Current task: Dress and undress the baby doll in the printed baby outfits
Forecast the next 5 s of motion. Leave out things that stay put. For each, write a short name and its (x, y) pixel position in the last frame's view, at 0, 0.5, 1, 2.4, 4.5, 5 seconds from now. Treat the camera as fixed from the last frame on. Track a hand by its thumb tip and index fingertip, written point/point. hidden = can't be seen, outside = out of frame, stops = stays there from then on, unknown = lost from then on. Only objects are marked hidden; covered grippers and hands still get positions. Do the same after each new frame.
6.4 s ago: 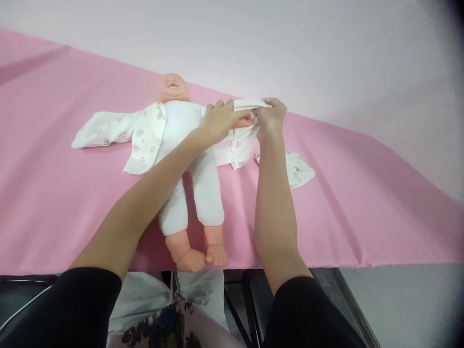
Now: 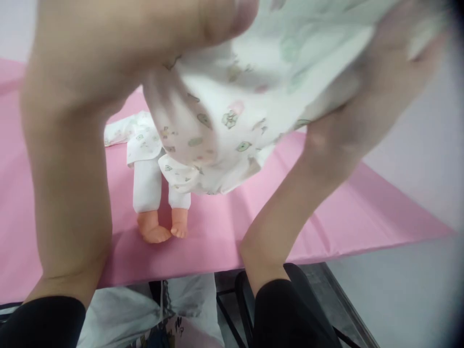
printed baby pants: (239, 106) (205, 132) (198, 127) (209, 136) (222, 128) (194, 142)
right hand: (397, 10)/(392, 8) (239, 58)/(237, 32) (217, 93)/(236, 114) (236, 69)/(222, 72) (256, 60)/(227, 69) (203, 95)/(207, 103)

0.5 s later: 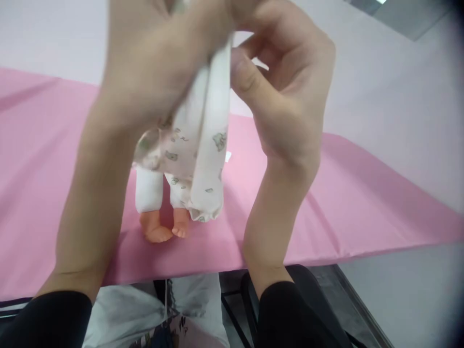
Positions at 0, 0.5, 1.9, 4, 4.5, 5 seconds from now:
printed baby pants: (197, 135) (192, 131) (205, 139) (217, 131) (187, 145) (227, 146)
right hand: (225, 64)/(221, 41) (207, 98)/(228, 117) (227, 73)/(215, 77) (245, 64)/(219, 73) (192, 101)/(198, 108) (247, 107)/(268, 119)

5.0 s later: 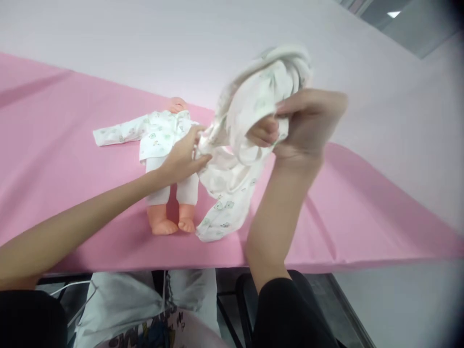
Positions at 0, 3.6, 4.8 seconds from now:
baby doll: (168, 153) (174, 137) (157, 150)
printed baby pants: (239, 145) (140, 173) (169, 203)
right hand: (264, 108)/(282, 121) (150, 180)/(141, 177) (148, 174)/(144, 156)

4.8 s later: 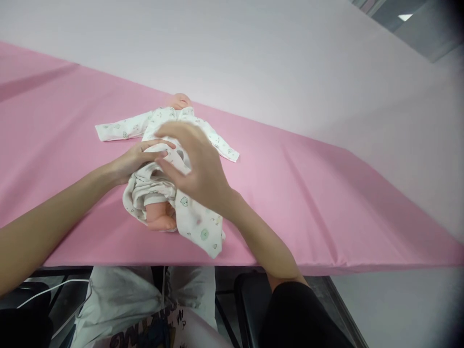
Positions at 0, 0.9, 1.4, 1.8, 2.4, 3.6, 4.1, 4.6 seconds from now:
printed baby pants: (174, 198) (173, 193) (170, 204) (171, 197) (166, 193) (180, 198) (189, 215) (204, 219)
right hand: (154, 168)/(150, 150) (176, 169)/(171, 163) (184, 160)/(182, 157) (168, 167)/(174, 168) (172, 169)/(169, 166) (184, 216)/(190, 186) (200, 221)/(204, 196) (222, 215)/(225, 214)

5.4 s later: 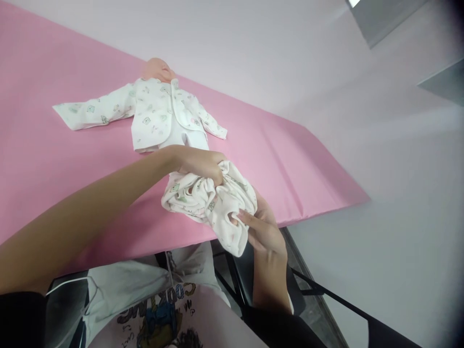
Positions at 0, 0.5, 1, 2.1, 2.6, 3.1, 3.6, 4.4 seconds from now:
baby doll: (181, 138) (181, 138) (180, 137) hidden (180, 135) (181, 135) (182, 133) (182, 128)
printed baby pants: (214, 201) (216, 198) (212, 208) (216, 200) (214, 194) (205, 190) (200, 195) (201, 188)
right hand: (233, 208)/(231, 182) (229, 214)/(236, 186) (245, 210)/(239, 226) (252, 193)/(243, 197) (237, 195)/(233, 185) (227, 187)/(225, 169) (227, 188)/(227, 169) (174, 234)/(171, 222)

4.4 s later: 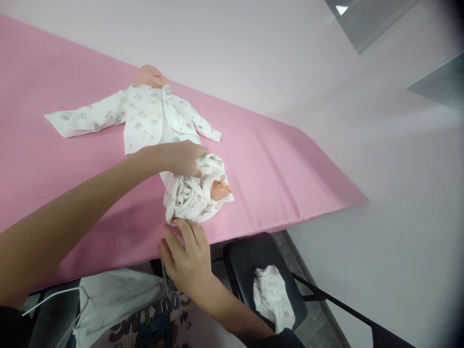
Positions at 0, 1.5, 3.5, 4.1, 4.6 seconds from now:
printed baby pants: (193, 193) (188, 185) (192, 188) (182, 175) (185, 168)
left hand: (201, 176)/(206, 162) (194, 187)/(198, 173) unknown
right hand: (165, 240)/(162, 228) (179, 205)/(192, 194) (197, 167)/(201, 170) (188, 145)/(204, 148) (191, 129)/(199, 137)

